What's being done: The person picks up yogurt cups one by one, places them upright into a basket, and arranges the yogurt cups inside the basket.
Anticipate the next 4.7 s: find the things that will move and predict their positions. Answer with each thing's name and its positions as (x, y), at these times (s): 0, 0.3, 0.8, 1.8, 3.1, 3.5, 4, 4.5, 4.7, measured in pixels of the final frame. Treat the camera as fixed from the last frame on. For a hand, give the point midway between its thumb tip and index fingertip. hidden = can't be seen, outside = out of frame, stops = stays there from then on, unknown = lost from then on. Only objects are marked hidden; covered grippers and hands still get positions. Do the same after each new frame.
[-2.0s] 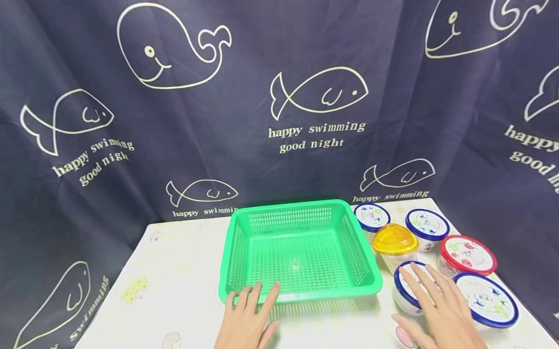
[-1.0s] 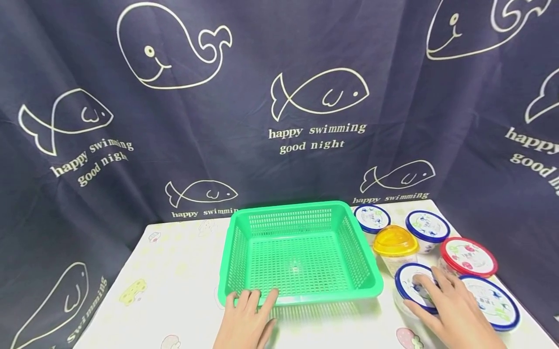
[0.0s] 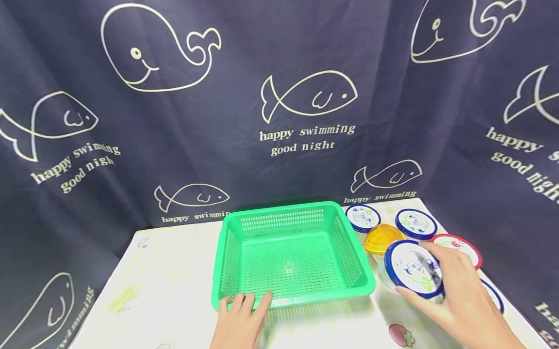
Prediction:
yogurt cup with blue-rimmed lid: (411, 269) (395, 254) (373, 246) (331, 221) (326, 229) (324, 230) (322, 232) stops
left hand: (274, 306) (280, 315) (272, 306) (271, 302) (279, 316) (277, 320) (278, 320) (278, 316) (276, 310)
right hand: (416, 270) (403, 258) (381, 249) (334, 223) (329, 236) (328, 238) (326, 240) (324, 237) (323, 235)

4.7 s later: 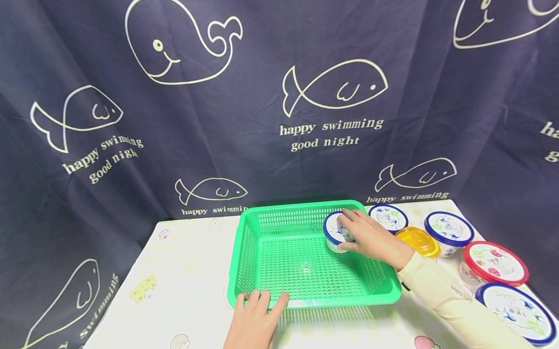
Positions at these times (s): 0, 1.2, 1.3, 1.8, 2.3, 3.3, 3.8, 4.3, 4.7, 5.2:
yogurt cup with yellow lid: (419, 244) (419, 244) (419, 244) (419, 244) (413, 254) (412, 255) (413, 252) (415, 250) (417, 246) (419, 242)
right hand: (344, 236) (353, 235) (356, 237) (393, 233) (405, 236) (405, 241) (408, 239) (410, 237) (413, 232) (416, 229)

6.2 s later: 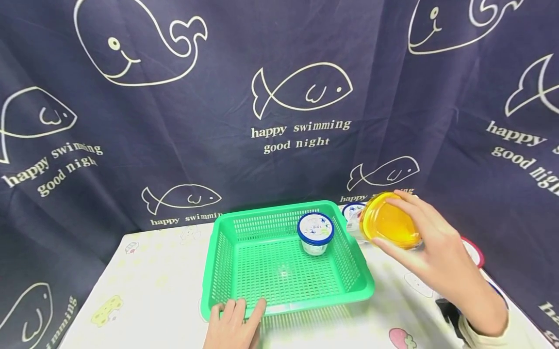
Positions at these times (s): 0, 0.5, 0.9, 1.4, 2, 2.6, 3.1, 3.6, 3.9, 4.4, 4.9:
yogurt cup with yellow lid: (387, 222) (362, 232) (347, 242) (336, 250) (334, 256) (330, 261) stops
right hand: (391, 225) (366, 236) (350, 243) (336, 249) (332, 257) (329, 261) (327, 262) (330, 256) (335, 252) (347, 243) (376, 224)

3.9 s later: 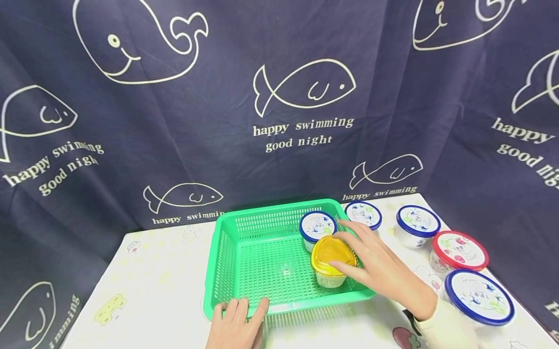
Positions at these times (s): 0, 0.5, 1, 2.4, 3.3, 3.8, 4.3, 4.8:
yogurt cup with blue-rimmed lid: (476, 301) (476, 301) (476, 301) (476, 301) (466, 297) (466, 295) (464, 297) (458, 292)
right hand: (339, 252) (350, 243) (379, 223) (457, 270) (461, 286) (461, 284) (463, 286) (457, 284)

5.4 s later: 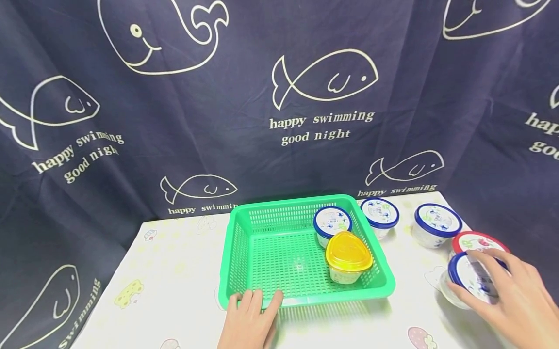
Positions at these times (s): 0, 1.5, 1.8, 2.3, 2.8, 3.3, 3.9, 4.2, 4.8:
yogurt cup with blue-rimmed lid: (475, 279) (409, 223) (399, 217) (374, 207) (355, 203) (342, 204) (326, 208) (322, 210) (309, 210)
right hand: (467, 275) (404, 222) (391, 215) (368, 205) (350, 202) (336, 205) (321, 209) (316, 210) (302, 209)

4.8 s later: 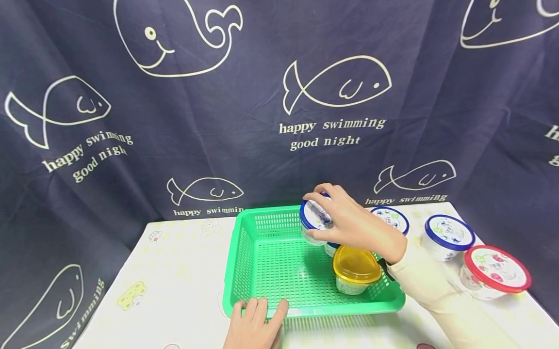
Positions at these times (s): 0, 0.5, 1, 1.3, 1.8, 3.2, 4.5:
yogurt cup with blue-rimmed lid: (318, 218) (304, 219) (301, 224) (300, 228) (302, 239) stops
right hand: (311, 217) (296, 219) (293, 223) (291, 228) (291, 240) (297, 238) (347, 233)

